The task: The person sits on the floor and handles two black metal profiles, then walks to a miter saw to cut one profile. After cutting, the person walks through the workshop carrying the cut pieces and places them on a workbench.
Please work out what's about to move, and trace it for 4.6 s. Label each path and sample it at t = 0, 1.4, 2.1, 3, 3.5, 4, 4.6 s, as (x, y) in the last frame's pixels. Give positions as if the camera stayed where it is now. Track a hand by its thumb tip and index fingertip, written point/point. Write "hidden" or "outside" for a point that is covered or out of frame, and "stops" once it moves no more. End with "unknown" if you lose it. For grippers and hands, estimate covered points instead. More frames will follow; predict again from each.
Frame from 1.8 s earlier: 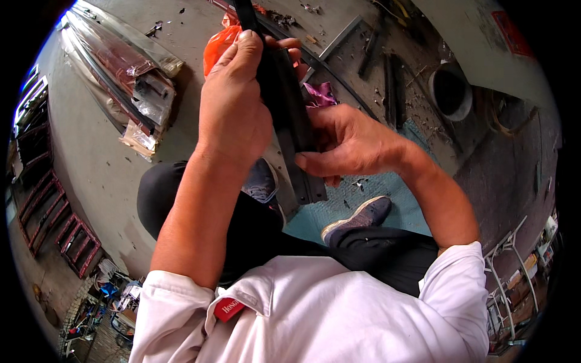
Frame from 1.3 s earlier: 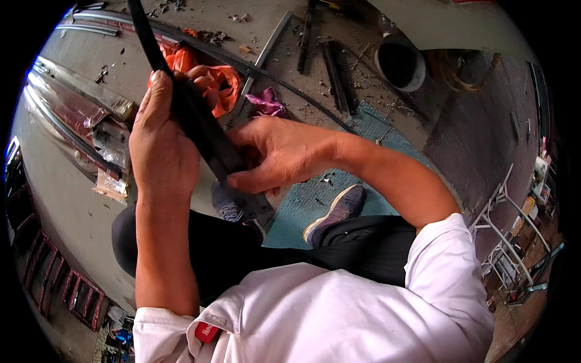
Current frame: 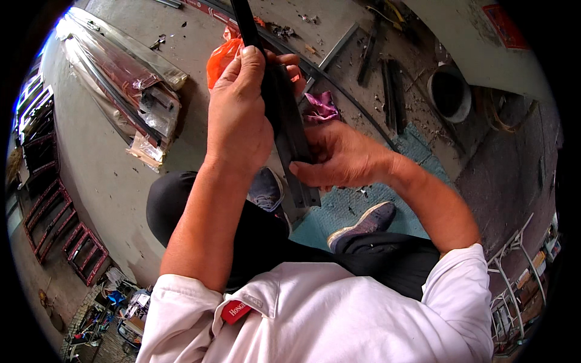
long flat black metal strip: (270, 91) (278, 86) (259, 77) (280, 67) (317, 91) (327, 98) (327, 99)
short grooved black metal profile: (296, 134) (301, 124) (317, 98) (327, 80) (371, 47) (372, 52) (371, 52)
left hand: (250, 50)/(276, 50) (271, 50)/(294, 54) (249, 49)/(267, 48) (276, 54)/(296, 55) (317, 81)/(334, 83) (328, 89)/(343, 96) (328, 89)/(344, 96)
right hand: (293, 171)/(298, 170) (290, 159)/(293, 160) (304, 118)/(306, 128) (317, 88)/(296, 92) (371, 34)/(352, 68) (373, 34)/(356, 66) (373, 36)/(357, 69)

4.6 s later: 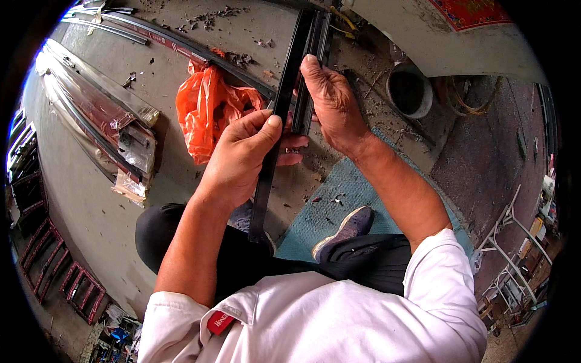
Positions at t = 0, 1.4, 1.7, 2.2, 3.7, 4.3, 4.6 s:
long flat black metal strip: (277, 124) (282, 125) (282, 126) (282, 128) (275, 124) (224, 115) (223, 115)
short grooved black metal profile: (311, 73) (314, 72) (314, 73) (314, 76) (311, 75) (265, 147) (263, 150)
left hand: (276, 115)/(293, 118) (280, 119)/(296, 127) (282, 117)/(297, 128) (284, 119)/(297, 130) (275, 115)/(290, 123) (212, 92)/(232, 88) (212, 89)/(235, 86)
right hand: (311, 57)/(302, 91) (306, 62)/(287, 83) (302, 65)/(286, 87) (295, 70)/(285, 85) (294, 73)/(283, 85) (248, 162)/(262, 176) (247, 166)/(259, 175)

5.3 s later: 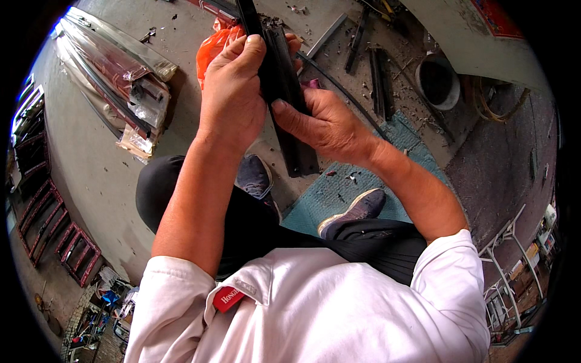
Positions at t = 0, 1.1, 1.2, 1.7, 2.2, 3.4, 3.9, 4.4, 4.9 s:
long flat black metal strip: (264, 68) (263, 65) (263, 64) (263, 66) (262, 66) (324, 82) (325, 84) (323, 84) (313, 70)
short grooved black metal profile: (294, 98) (294, 101) (294, 100) (293, 100) (292, 100) (374, 29) (373, 30) (372, 30) (377, 80)
left hand: (254, 33)/(280, 33) (253, 31)/(278, 31) (253, 32)/(277, 31) (252, 31)/(279, 29) (251, 31)/(278, 30) (327, 72)/(341, 82) (330, 78)/(342, 88) (329, 78)/(342, 88) (314, 67)/(330, 75)
right hand: (274, 111)/(277, 125) (274, 115)/(278, 129) (274, 113)/(279, 128) (274, 113)/(279, 129) (273, 115)/(279, 129) (363, 14)/(356, 45) (363, 14)/(353, 44) (362, 15)/(352, 45) (367, 75)/(374, 89)

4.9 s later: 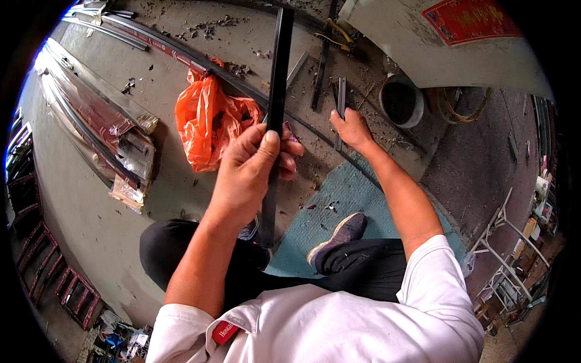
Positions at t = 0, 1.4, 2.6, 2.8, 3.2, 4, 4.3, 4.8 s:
right hand: (330, 111)/(339, 122) (86, 306)/(106, 303) unknown

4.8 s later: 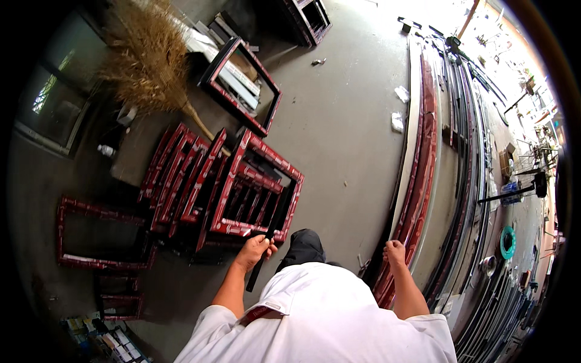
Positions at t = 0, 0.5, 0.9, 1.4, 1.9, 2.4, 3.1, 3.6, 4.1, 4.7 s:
long flat black metal strip: (269, 238) (315, 125) (344, 67) (345, 38) (359, 10) (368, 4) outside outside outside outside
left hand: (269, 239)/(274, 243) (313, 129)/(315, 134) (344, 68)/(344, 72) (345, 37)/(346, 41) (358, 10)/(359, 12) (368, 3)/(368, 5) outside outside outside outside
right hand: (387, 242)/(386, 244) (391, 193)/(390, 195) (391, 136)/(389, 140) (402, 59)/(402, 61) (400, 53)/(399, 55) (406, 34)/(406, 35) (405, 23)/(404, 24) (413, 4)/(412, 6) (417, 4)/(416, 5) (425, 5)/(424, 6)

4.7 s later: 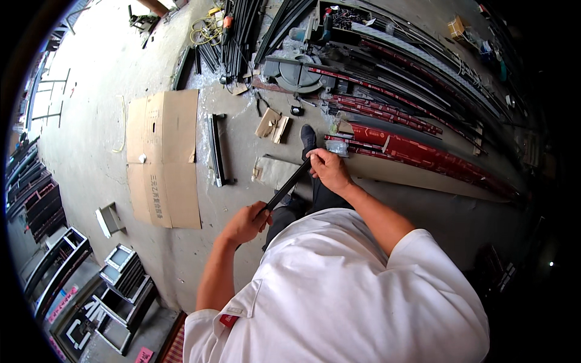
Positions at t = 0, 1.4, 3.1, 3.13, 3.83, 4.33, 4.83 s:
long flat black metal strip: (271, 204) (277, 87) (287, 78) (287, 78) (296, 75) (301, 71) (301, 70)
left hand: (267, 212)/(270, 216) (272, 87)/(270, 91) (285, 79)/(282, 83) (285, 79)/(283, 83) (298, 75)/(295, 79) (303, 72)/(303, 73) (303, 71)/(302, 70)
right hand: (311, 156)/(308, 159) (338, 87)/(338, 89) (337, 85)/(340, 88) (336, 85)/(339, 87) (317, 77)/(321, 76) (321, 75)/(326, 75) (321, 75)/(325, 76)

